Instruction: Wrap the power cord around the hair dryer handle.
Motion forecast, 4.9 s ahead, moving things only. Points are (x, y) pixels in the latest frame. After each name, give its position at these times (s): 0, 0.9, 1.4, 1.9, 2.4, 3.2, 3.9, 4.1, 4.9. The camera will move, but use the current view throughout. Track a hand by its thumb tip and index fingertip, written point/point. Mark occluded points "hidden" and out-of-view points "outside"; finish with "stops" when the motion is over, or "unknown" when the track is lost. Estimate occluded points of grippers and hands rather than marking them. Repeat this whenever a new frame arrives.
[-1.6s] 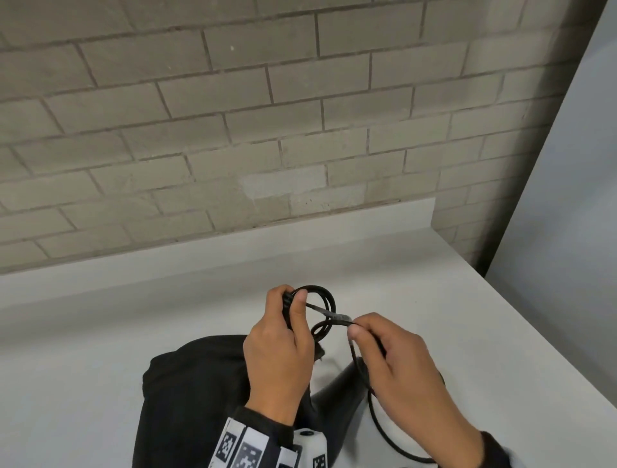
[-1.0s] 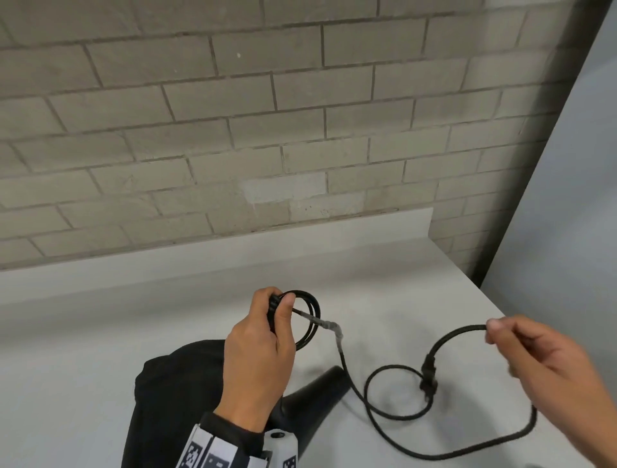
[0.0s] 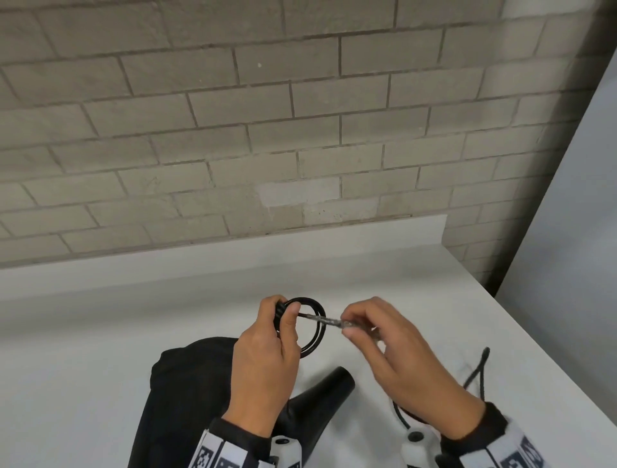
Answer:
black power cord: (326, 320) (327, 336) (317, 338) (315, 335) (303, 328) (308, 344) (322, 320) (326, 324) (323, 318)
left hand: (297, 313)/(296, 307) (320, 331)/(315, 330) (304, 323)/(302, 318) (295, 312)/(294, 321) (288, 310)/(286, 311) (287, 311)/(286, 311) (281, 306)/(280, 307) (288, 310)/(286, 309) (275, 304)/(274, 304)
right hand: (346, 331)/(340, 330) (312, 298)/(307, 313) (319, 349)/(318, 345) (315, 348)/(325, 321) (300, 343)/(290, 359) (321, 359)/(313, 355) (348, 388)/(338, 357) (327, 377)/(318, 352) (427, 377)/(426, 361)

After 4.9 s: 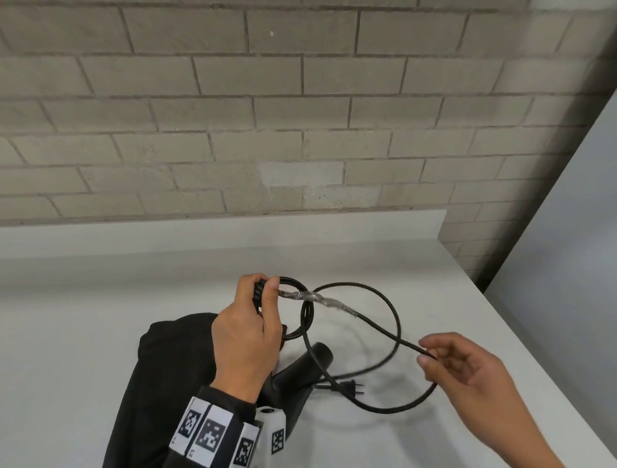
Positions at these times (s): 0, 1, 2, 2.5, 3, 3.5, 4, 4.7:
black power cord: (320, 301) (319, 300) (312, 299) (306, 306) (323, 317) (327, 321) (315, 311) (320, 314)
left hand: (273, 283)/(271, 284) (274, 280)/(270, 282) (268, 278)/(265, 278) (281, 283)/(277, 286) (289, 289)/(283, 290) (301, 292)/(295, 293) (284, 284)/(278, 287) (289, 287)/(284, 288)
right hand: (417, 366)/(418, 351) outside/(450, 438) outside (310, 362)/(309, 367) (364, 348)/(382, 400) (380, 352)/(352, 367) (396, 426)/(388, 425) (389, 367)/(384, 340)

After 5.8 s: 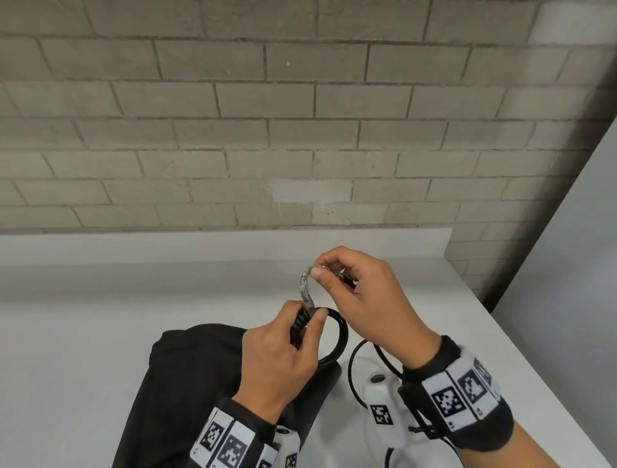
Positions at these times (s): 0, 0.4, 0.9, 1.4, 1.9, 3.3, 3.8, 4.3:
black power cord: (323, 311) (327, 319) (323, 331) (322, 335) (320, 329) (331, 332) (325, 330) (328, 327)
left hand: (321, 310)/(311, 317) (315, 316)/(311, 317) (310, 310)/(308, 310) (308, 304)/(305, 301) (316, 310)/(310, 302) (310, 309)/(308, 301) (307, 308)/(308, 302) (302, 305)/(301, 298)
right hand: (316, 269)/(313, 269) (326, 295)/(314, 305) (320, 342)/(323, 335) (319, 347)/(340, 312) (320, 341)/(315, 351) (376, 353)/(356, 378) (336, 370)/(329, 355) (412, 380)/(408, 373)

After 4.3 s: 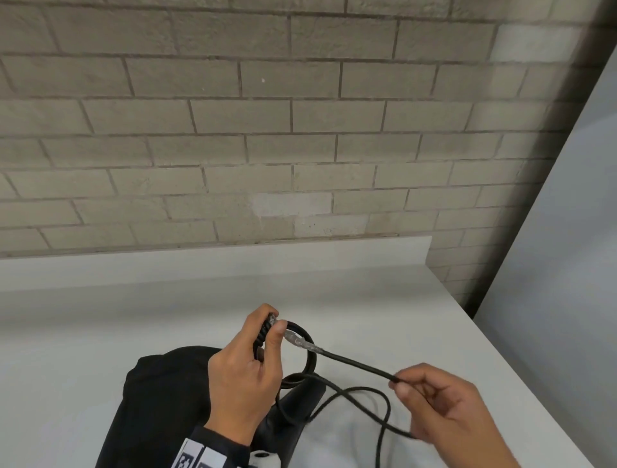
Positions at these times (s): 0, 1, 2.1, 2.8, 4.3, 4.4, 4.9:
black hair dryer: (289, 417) (283, 418) (283, 420) (276, 423) (281, 416) (279, 417) (285, 418)
black power cord: (308, 347) (302, 335) (309, 345) (293, 349) (298, 342) (297, 340) (304, 340)
right hand: (395, 399)/(392, 390) (373, 348)/(405, 382) outside/(466, 447) (284, 398)/(279, 401) (358, 389)/(345, 388) (397, 395)/(376, 391) (451, 389)/(458, 370)

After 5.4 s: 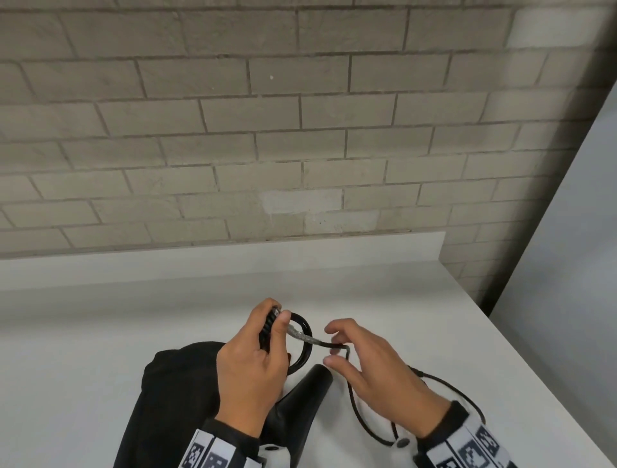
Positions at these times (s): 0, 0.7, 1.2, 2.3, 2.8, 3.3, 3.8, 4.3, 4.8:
black hair dryer: (294, 411) (304, 425) (306, 425) (306, 419) (309, 432) (312, 435) (316, 430) (318, 434) (312, 427)
black power cord: (308, 340) (311, 339) (308, 339) (309, 334) (303, 328) (318, 330) (325, 334) (332, 335) (320, 336)
left hand: (287, 319)/(284, 312) (324, 346)/(312, 328) (313, 344)/(304, 334) (308, 327)/(304, 319) (305, 327)/(296, 317) (298, 326)/(292, 314) (307, 322)/(299, 315) (308, 320)/(302, 314) (291, 312)/(286, 308)
right hand: (324, 357)/(320, 332) (308, 303)/(310, 304) (319, 333)/(307, 337) (310, 347)/(314, 338) (298, 342)/(292, 360) (319, 324)/(318, 339) (329, 351)/(323, 354) (323, 397)/(321, 372) (394, 404)/(370, 377)

